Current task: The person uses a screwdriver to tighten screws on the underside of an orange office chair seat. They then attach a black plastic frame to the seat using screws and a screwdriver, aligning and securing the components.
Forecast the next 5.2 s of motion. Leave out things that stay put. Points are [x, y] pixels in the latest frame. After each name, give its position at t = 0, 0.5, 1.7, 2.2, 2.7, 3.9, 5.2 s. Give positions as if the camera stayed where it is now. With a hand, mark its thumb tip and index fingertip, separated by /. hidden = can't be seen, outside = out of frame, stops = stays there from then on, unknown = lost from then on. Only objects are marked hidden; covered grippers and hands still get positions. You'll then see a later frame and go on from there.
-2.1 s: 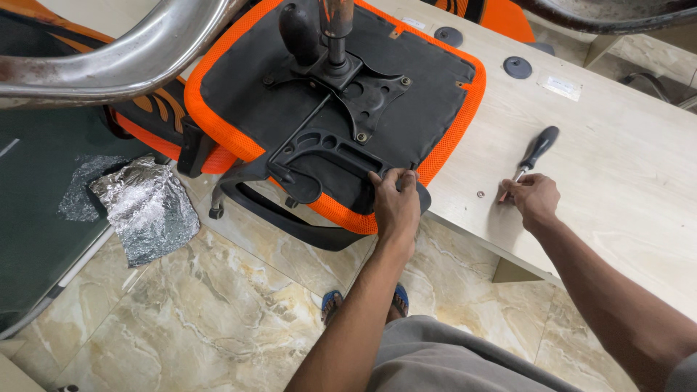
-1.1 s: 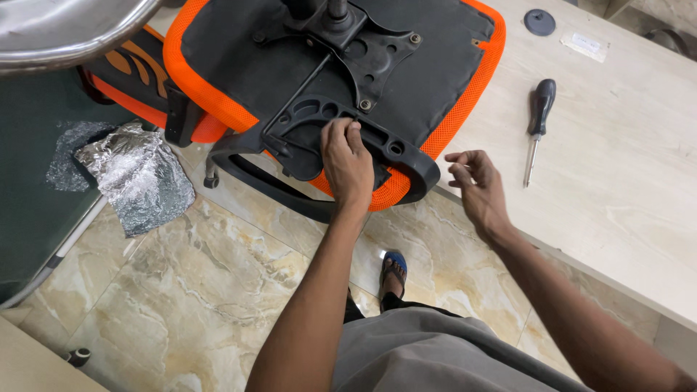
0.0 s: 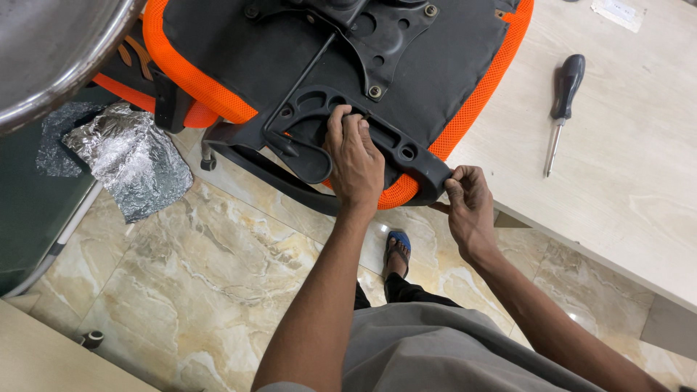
right hand: [446, 178]/[449, 182] [429, 150]/[428, 148] [421, 142]/[428, 125] [405, 152]/[414, 137] [408, 153]/[415, 134] [423, 132]/[429, 122] [411, 142]/[423, 125]

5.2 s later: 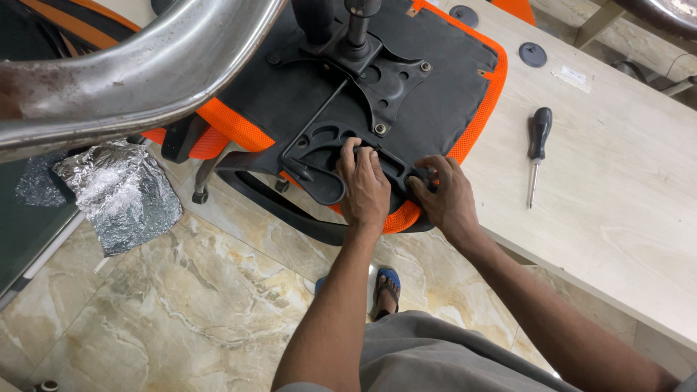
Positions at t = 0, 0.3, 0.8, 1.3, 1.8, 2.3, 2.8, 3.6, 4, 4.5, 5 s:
dark metal screw: hidden hidden hidden hidden [372, 155] [391, 160] hidden hidden hidden hidden hidden
left hand: [378, 154]/[374, 153] [378, 152]/[375, 153] [378, 152]/[374, 152] [377, 152]/[373, 151] [367, 167]/[384, 163] [385, 169]/[400, 170] [390, 196]/[383, 193] [387, 210]/[385, 185] [407, 204]/[394, 195] stops
right hand: [411, 180]/[421, 166] [419, 189]/[416, 180] [419, 178]/[417, 172] [413, 209]/[434, 185] [420, 203]/[417, 198] [426, 182]/[421, 191] [427, 178]/[421, 186] [428, 177]/[421, 184] [427, 177]/[421, 188] stops

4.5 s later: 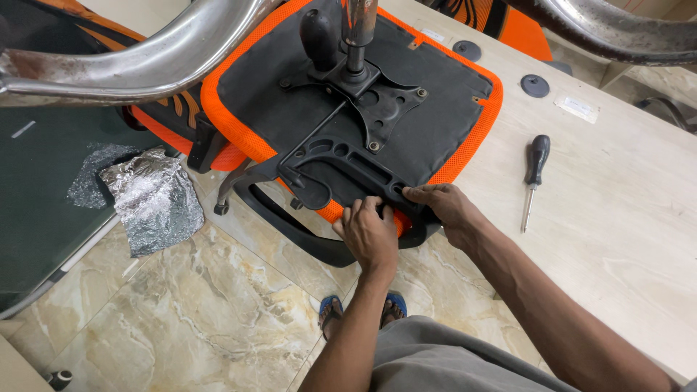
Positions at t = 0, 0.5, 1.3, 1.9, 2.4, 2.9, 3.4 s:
dark metal screw: hidden hidden [371, 196] hidden hidden [394, 189] [397, 192]
left hand: [386, 210]/[379, 202] [390, 208]/[380, 206] [374, 195]/[368, 204] [374, 200]/[372, 209] [383, 196]/[380, 206] [393, 192]/[389, 197] [382, 191]/[378, 195]
right hand: [408, 189]/[404, 199] [407, 189]/[402, 200] [398, 210]/[412, 194] [407, 220]/[419, 196] [407, 213]/[415, 193] [404, 192]/[403, 192] [401, 193]/[395, 190]

